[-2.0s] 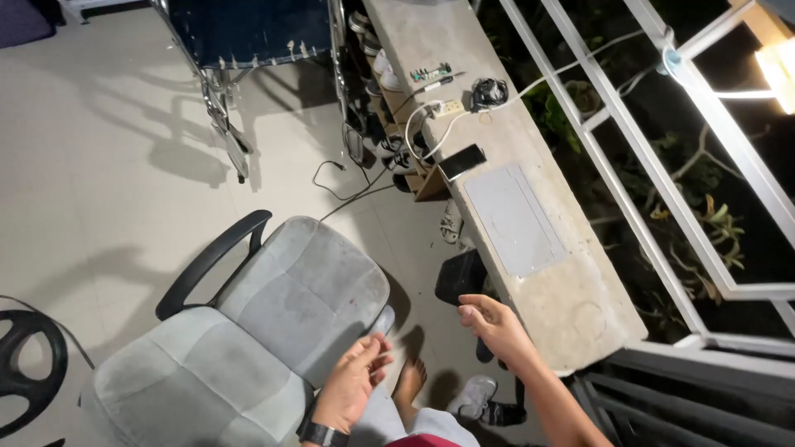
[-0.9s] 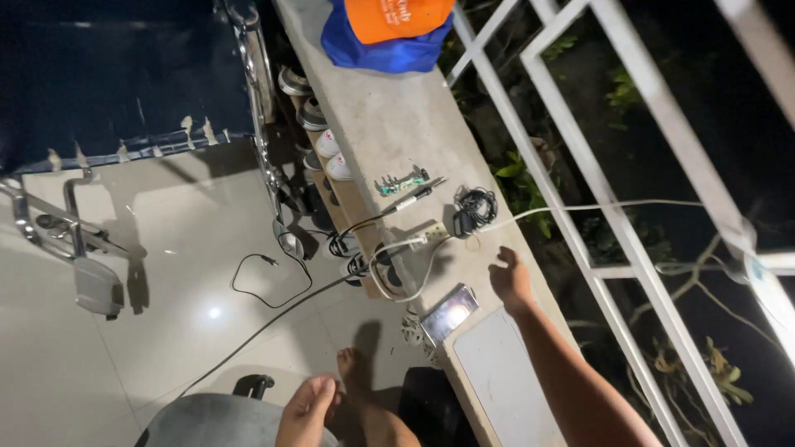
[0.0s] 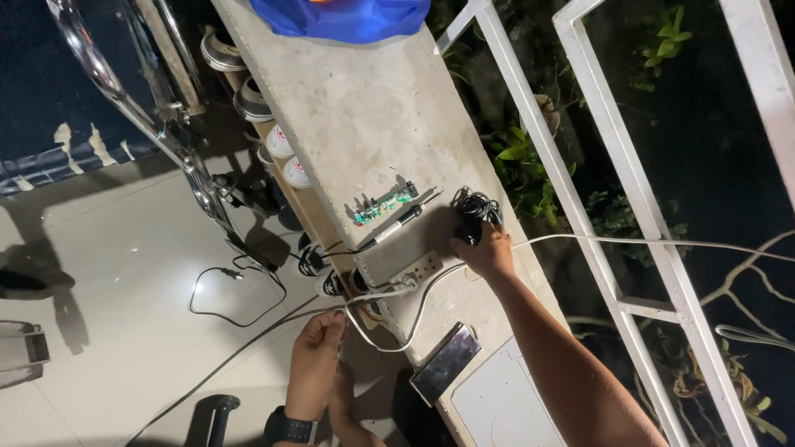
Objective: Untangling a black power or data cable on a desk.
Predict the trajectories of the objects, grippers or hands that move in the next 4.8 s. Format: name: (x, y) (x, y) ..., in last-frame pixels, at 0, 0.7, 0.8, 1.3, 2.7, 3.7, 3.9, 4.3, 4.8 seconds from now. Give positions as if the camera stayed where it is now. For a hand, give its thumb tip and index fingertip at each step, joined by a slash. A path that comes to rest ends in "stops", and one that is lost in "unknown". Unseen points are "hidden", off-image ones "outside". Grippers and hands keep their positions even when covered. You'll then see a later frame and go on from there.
coiled black power cable: (476, 206) (471, 207) (453, 231) (467, 241) outside hidden hidden hidden hidden
black power adapter: (468, 231) (471, 248) (458, 271) (468, 282) outside hidden hidden hidden hidden
left hand: (339, 318)/(347, 319) (325, 336)/(328, 331) (334, 303)/(328, 296) (364, 217)/(355, 212) outside unknown
right hand: (452, 242)/(477, 229) (459, 250)/(481, 240) (445, 276)/(462, 257) (453, 294)/(468, 275) outside unknown

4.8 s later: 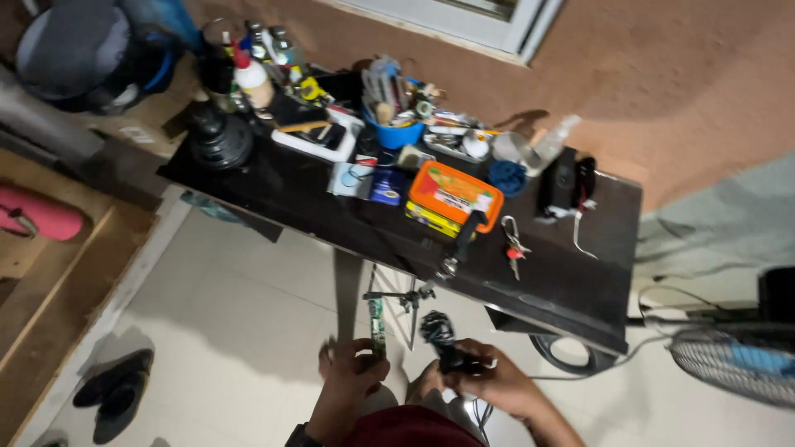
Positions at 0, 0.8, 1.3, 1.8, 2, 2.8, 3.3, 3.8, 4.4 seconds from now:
coiled black power cable: (436, 329) (355, 213) (346, 214) (368, 212) (367, 206) (376, 198) (340, 203) (315, 200) (283, 192)
black power adapter: (462, 361) (354, 245) (349, 243) (358, 240) (359, 234) (368, 230) (335, 226) (330, 218) (346, 218)
green circuit board: (376, 324) (293, 195) (304, 192) (321, 193) (320, 191) (321, 187) (292, 181) (276, 169) (237, 159)
left hand: (385, 362)/(376, 345) (301, 238)/(303, 230) (316, 235)/(321, 227) (322, 238)/(330, 228) (320, 234)/(332, 224) (322, 225)/(328, 218) (324, 220)/(319, 222) (313, 213)/(292, 208) (274, 199)/(249, 194)
right hand: (448, 381)/(442, 363) (351, 255)/(350, 225) (334, 252)/(347, 232) (351, 224)/(380, 230) (358, 227)/(362, 217) (369, 226)/(371, 215) (334, 218)/(335, 208) (333, 210)/(347, 199) (344, 218)/(364, 195)

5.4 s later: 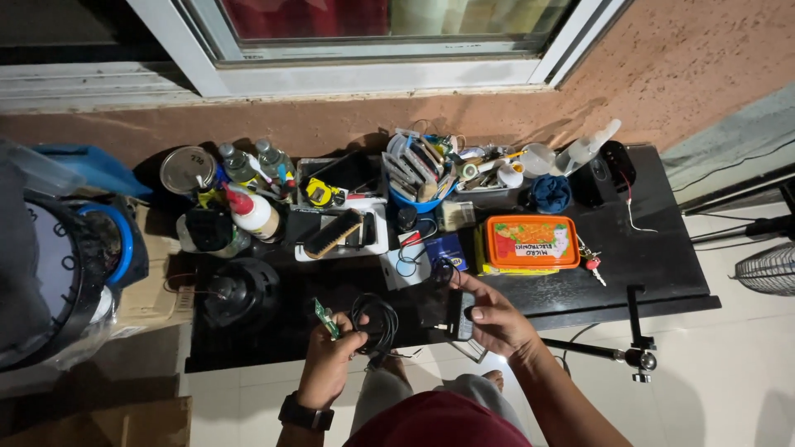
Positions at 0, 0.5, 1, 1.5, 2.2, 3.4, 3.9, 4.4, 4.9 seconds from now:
coiled black power cable: (374, 324) (367, 332) (372, 334) (379, 330) (380, 327) (416, 336) (447, 337) (450, 318) (456, 323)
black power adapter: (461, 313) (456, 297) (446, 259) (463, 272) (463, 293) (448, 262) stops
green circuit board: (325, 318) (319, 325) (324, 328) (331, 320) (333, 317) (373, 318) (400, 316) (383, 313) (391, 304)
left hand: (364, 334)/(341, 345) (359, 339)/(338, 349) (363, 343)/(346, 351) (369, 338)/(350, 344) (371, 337)/(350, 342) (409, 343)/(385, 344) (437, 345)/(412, 349) (407, 336)/(400, 332) (411, 333)/(401, 328)
right hand: (471, 316)/(443, 276) (451, 307)/(456, 273) (446, 281)/(443, 245) (456, 283)/(467, 251) (474, 295)/(467, 265) (449, 331)/(435, 318) (450, 340)/(439, 327) (449, 323)/(445, 313) (456, 327)/(451, 319)

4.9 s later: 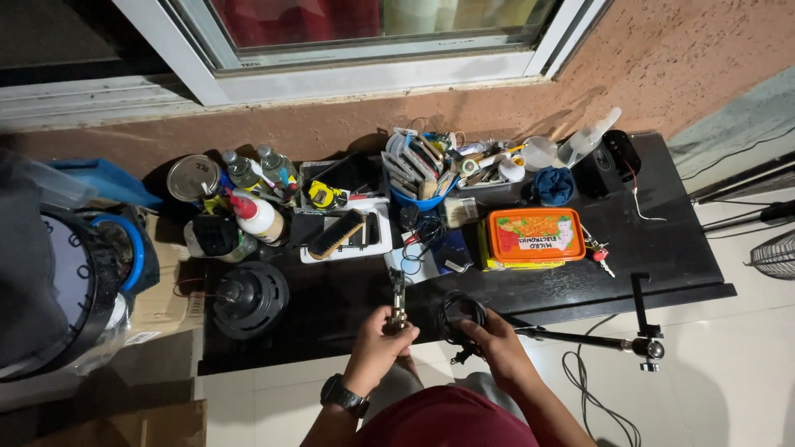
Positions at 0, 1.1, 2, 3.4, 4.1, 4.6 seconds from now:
coiled black power cable: (462, 318) (468, 318) (507, 350) (495, 343) (500, 336) (525, 360)
black power adapter: (452, 258) (452, 258) (452, 258) (450, 260) (489, 238) (541, 244)
green circuit board: (397, 302) (412, 290) (422, 271) (538, 230) stops
left hand: (417, 329)/(408, 325) (419, 313)/(401, 295) (410, 274)/(423, 264) (441, 274)/(450, 247) (485, 253)/(485, 229) (520, 262)/(540, 228)
right hand: (462, 322)/(458, 315) (470, 319)/(464, 309) (511, 351)/(506, 348) (499, 343)/(494, 338) (505, 338)/(501, 332) (532, 364)/(525, 352)

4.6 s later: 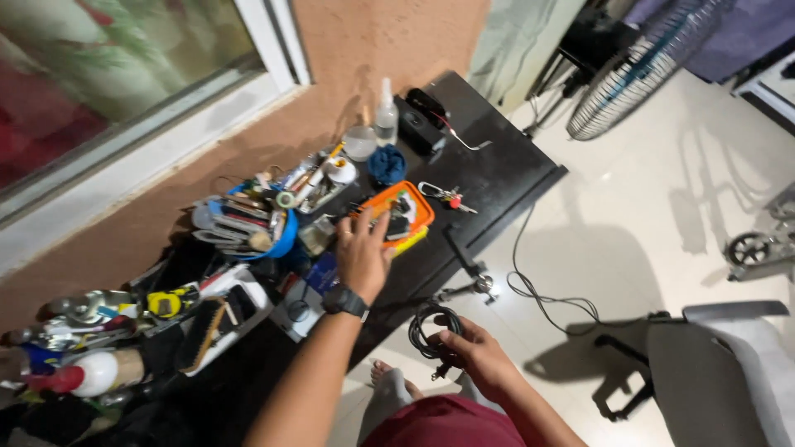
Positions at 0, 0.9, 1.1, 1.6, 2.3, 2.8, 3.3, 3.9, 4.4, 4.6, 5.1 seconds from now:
coiled black power cable: (436, 333) (698, 293) (720, 282) outside outside outside outside outside hidden hidden hidden
purple cloth cover: (733, 37) (733, 37) (733, 37) (733, 37) (733, 37) (733, 37) outside outside outside outside outside
left hand: (390, 250)/(387, 212) (548, 362)/(546, 346) (586, 317)/(582, 307) (688, 245)/(680, 241) (739, 173)/(730, 168) outside outside outside outside outside outside
right hand: (441, 334)/(434, 325) (711, 304)/(698, 293) (725, 292)/(723, 285) outside outside outside outside outside outside outside outside

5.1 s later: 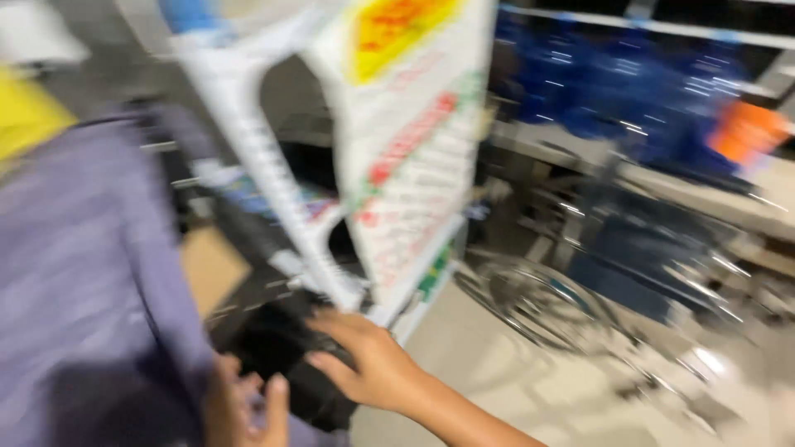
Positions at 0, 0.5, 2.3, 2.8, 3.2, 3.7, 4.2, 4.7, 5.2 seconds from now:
left hand: (282, 386)/(244, 366) outside/(581, 443) outside unknown
right hand: (316, 361)/(313, 325) outside outside outside outside outside outside outside outside

